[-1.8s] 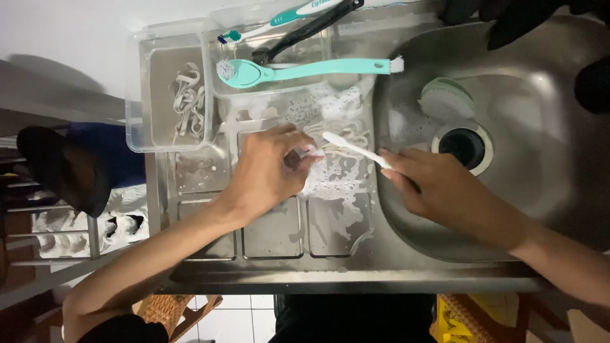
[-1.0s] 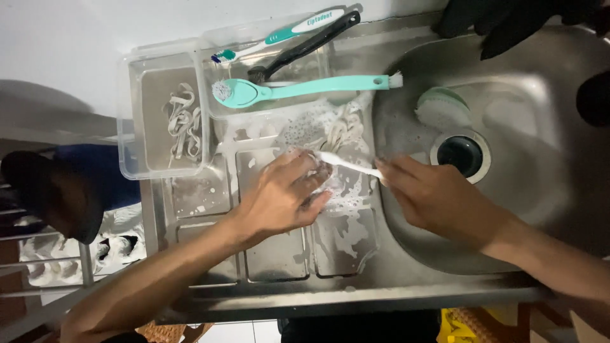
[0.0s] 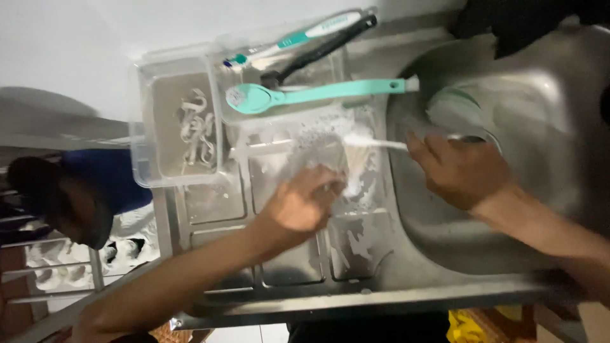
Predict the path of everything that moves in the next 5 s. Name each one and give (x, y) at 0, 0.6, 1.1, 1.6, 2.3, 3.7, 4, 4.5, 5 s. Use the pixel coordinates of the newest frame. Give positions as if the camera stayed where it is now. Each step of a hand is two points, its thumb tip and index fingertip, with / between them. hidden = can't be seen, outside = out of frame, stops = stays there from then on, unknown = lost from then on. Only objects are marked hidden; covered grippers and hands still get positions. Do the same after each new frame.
white toothbrush with dark green grip: (386, 144) (383, 166) (407, 127) (383, 155) (373, 174) (384, 166) (383, 184) (381, 181) (380, 177)
bundle of white shoelaces: (355, 162) (363, 151) (360, 161) (354, 157) (359, 154) (354, 176) (356, 164) stops
left hand: (315, 193)/(342, 190) (336, 202)/(351, 177) (327, 196)/(345, 191) (314, 185)/(338, 166) (317, 192)/(341, 182) (325, 209)/(338, 192) (318, 202)/(337, 187) (316, 200)/(332, 196) (335, 193)/(327, 203)
right hand: (437, 150)/(411, 140) (430, 177)/(397, 156) (427, 143)/(428, 166) (420, 182)/(399, 153) (420, 197)/(390, 171) (435, 194)/(411, 167) (441, 208)/(408, 181) (428, 193)/(406, 173) (432, 196)/(395, 168)

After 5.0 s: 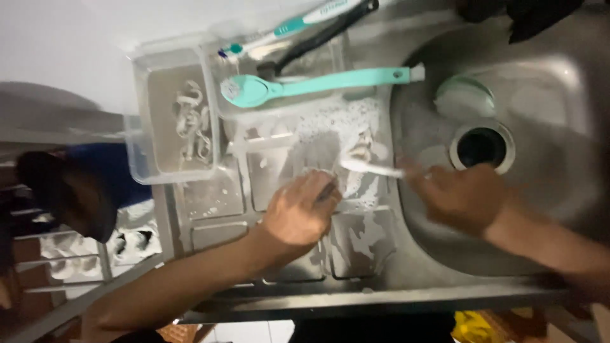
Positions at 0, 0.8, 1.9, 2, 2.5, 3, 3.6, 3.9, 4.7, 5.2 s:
white toothbrush with dark green grip: (383, 171) (381, 155) (378, 181) (388, 158) (383, 179) (405, 135) (408, 141) (415, 137) (389, 151) (381, 162)
bundle of white shoelaces: (358, 154) (353, 171) (357, 159) (359, 169) (359, 163) (351, 160) (365, 165) (355, 173) (366, 168) (367, 172)
left hand: (336, 187)/(327, 198) (335, 189)/(328, 202) (342, 193)/(335, 197) (340, 193)/(333, 206) (338, 193)/(334, 199) (323, 180)/(328, 173) (337, 191)/(347, 177) (343, 189)/(337, 175) (355, 201)/(351, 187) (353, 197)/(355, 193)
right hand: (437, 190)/(400, 161) (437, 163)/(401, 145) (416, 195)/(392, 177) (433, 190)/(415, 158) (432, 186)/(400, 172) (437, 156)/(422, 139) (438, 157)/(422, 136) (437, 154)/(425, 139) (407, 184)/(390, 191) (396, 185)/(383, 193)

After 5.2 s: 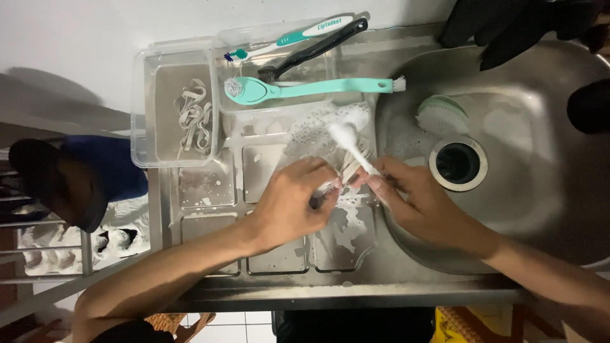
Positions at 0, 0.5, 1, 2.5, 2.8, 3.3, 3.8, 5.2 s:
white toothbrush with dark green grip: (360, 157) (357, 163) (374, 153) (376, 145) (366, 157) (367, 168) (363, 179) (370, 146)
left hand: (336, 191)/(337, 187) (332, 189)/(338, 179) (330, 190)/(330, 193) (336, 198)/(333, 197) (332, 203)/(332, 194) (336, 206)/(328, 197) (336, 208)/(329, 196) (338, 203)/(327, 197)
right hand: (372, 177)/(362, 187) (366, 170)/(352, 159) (396, 168)/(392, 169) (417, 157)/(400, 145) (409, 164)/(383, 146) (396, 169)/(386, 160) (410, 179)/(376, 165) (397, 162)/(385, 143)

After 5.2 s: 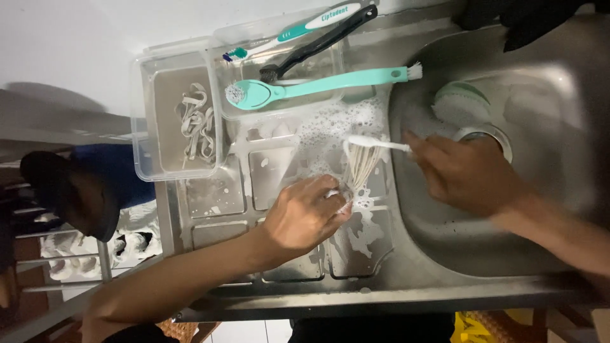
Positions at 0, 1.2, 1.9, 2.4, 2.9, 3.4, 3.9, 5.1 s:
white toothbrush with dark green grip: (387, 145) (381, 142) (391, 159) (378, 173) (370, 173) (394, 110) (369, 184) (385, 166)
left hand: (355, 208)/(342, 202) (341, 190)/(341, 183) (349, 191)/(340, 191) (346, 202)/(338, 203) (346, 206)/(339, 202) (346, 206)/(336, 203) (347, 210)/(337, 207) (356, 210)/(342, 212)
right hand: (417, 161)/(404, 140) (418, 164)/(402, 146) (431, 177)/(425, 162) (416, 184)/(412, 178) (412, 182)/(403, 178) (438, 121)/(439, 128) (424, 178)/(387, 170) (409, 126)/(432, 152)

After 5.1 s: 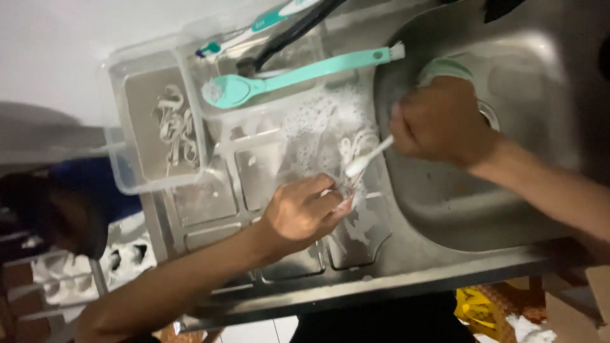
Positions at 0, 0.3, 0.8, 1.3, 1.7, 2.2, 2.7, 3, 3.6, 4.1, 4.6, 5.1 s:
white toothbrush with dark green grip: (375, 152) (376, 140) (379, 134) (377, 128) (381, 126) (370, 164) (370, 131) (367, 133) (373, 134) (369, 128) (358, 155) (376, 119)
left hand: (350, 201)/(336, 204) (350, 204)/(341, 201) (349, 206)/(342, 201) (349, 206)/(340, 202) (351, 202)/(343, 193) (350, 198)/(344, 194) (348, 203)/(341, 196) (349, 202)/(341, 199) (348, 199)/(337, 201) stops
right hand: (394, 109)/(420, 133) (398, 95)/(427, 113) (401, 88)/(431, 102) (398, 95)/(417, 100) (404, 86)/(422, 95) (389, 112)/(411, 126) (398, 80)/(426, 103) (400, 86)/(420, 108) (413, 85)/(431, 107) (400, 83)/(419, 93) (384, 130)/(397, 120) (411, 78)/(425, 89)

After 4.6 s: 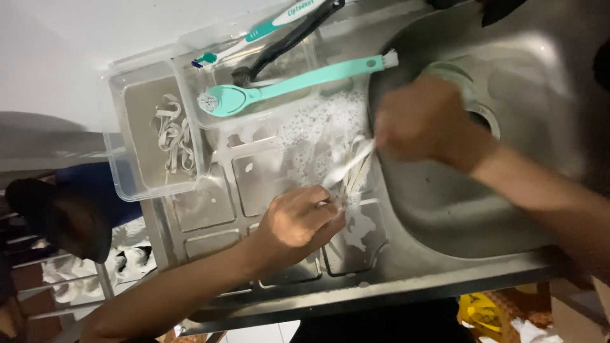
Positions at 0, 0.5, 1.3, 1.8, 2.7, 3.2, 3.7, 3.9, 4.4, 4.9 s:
white toothbrush with dark green grip: (355, 160) (374, 123) (376, 158) (380, 107) (353, 156) (377, 127) (408, 104) (375, 149) (393, 111) (363, 157)
left hand: (337, 203)/(328, 213) (347, 211)/(331, 212) (342, 211)/(330, 219) (343, 219)/(332, 217) (340, 212)/(330, 217) (342, 212)/(341, 206) (333, 201)/(343, 201) (346, 209)/(337, 212) (343, 210)/(341, 201) (342, 214)/(336, 208)
right hand: (380, 136)/(394, 125) (408, 82)/(423, 93) (400, 121)/(417, 125) (418, 66)/(433, 86) (377, 121)/(400, 131) (414, 87)/(428, 101) (444, 64)/(456, 88) (426, 98)/(432, 108) (432, 68)/(449, 88) (391, 116)/(409, 127)

